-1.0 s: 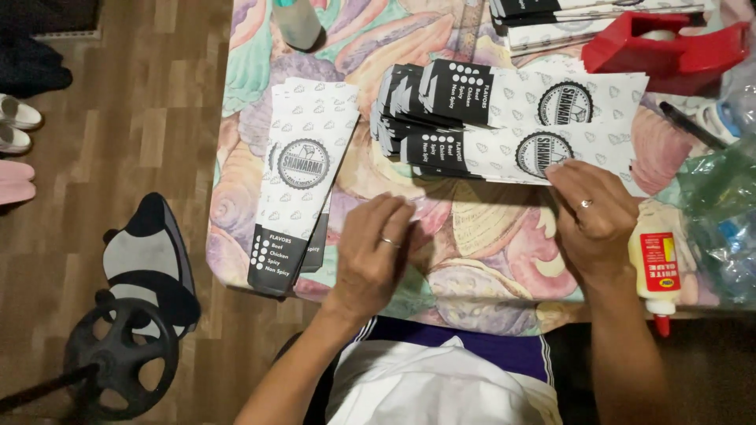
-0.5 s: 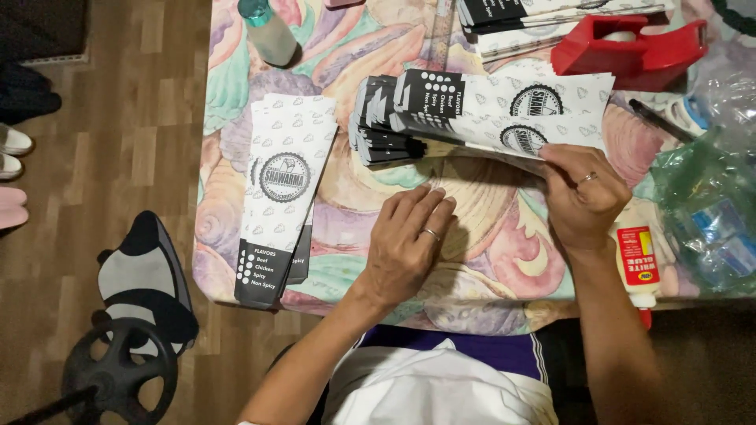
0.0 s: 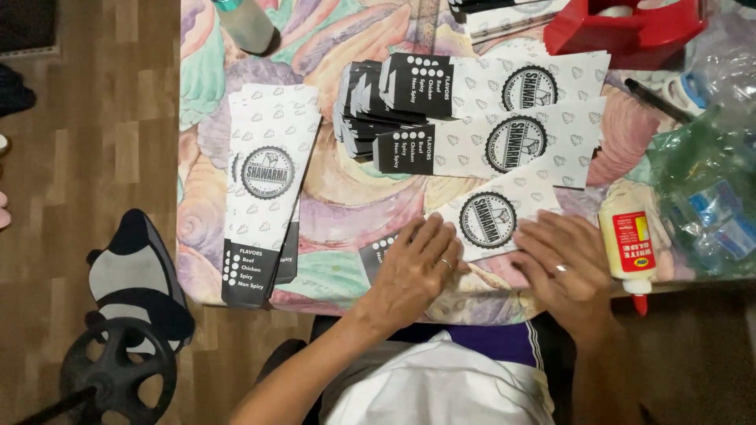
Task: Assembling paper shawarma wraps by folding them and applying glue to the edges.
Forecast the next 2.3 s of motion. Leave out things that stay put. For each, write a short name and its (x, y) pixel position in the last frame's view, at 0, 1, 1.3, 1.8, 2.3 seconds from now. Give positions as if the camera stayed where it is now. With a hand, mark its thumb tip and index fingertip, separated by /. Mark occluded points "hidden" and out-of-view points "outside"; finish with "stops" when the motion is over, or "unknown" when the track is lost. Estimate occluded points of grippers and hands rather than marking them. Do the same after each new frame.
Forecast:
white glue bottle with red tip: (630, 242) (631, 262) (622, 254) (655, 249) (637, 249)
left hand: (469, 254)/(461, 240) (437, 234)/(446, 237) (442, 224)/(445, 235) (452, 214)/(441, 225) (451, 212)/(442, 223)
right hand: (506, 244)/(511, 239) (614, 262)/(644, 254) (605, 255)/(639, 244) (641, 243)/(671, 239) (622, 247)/(657, 235)

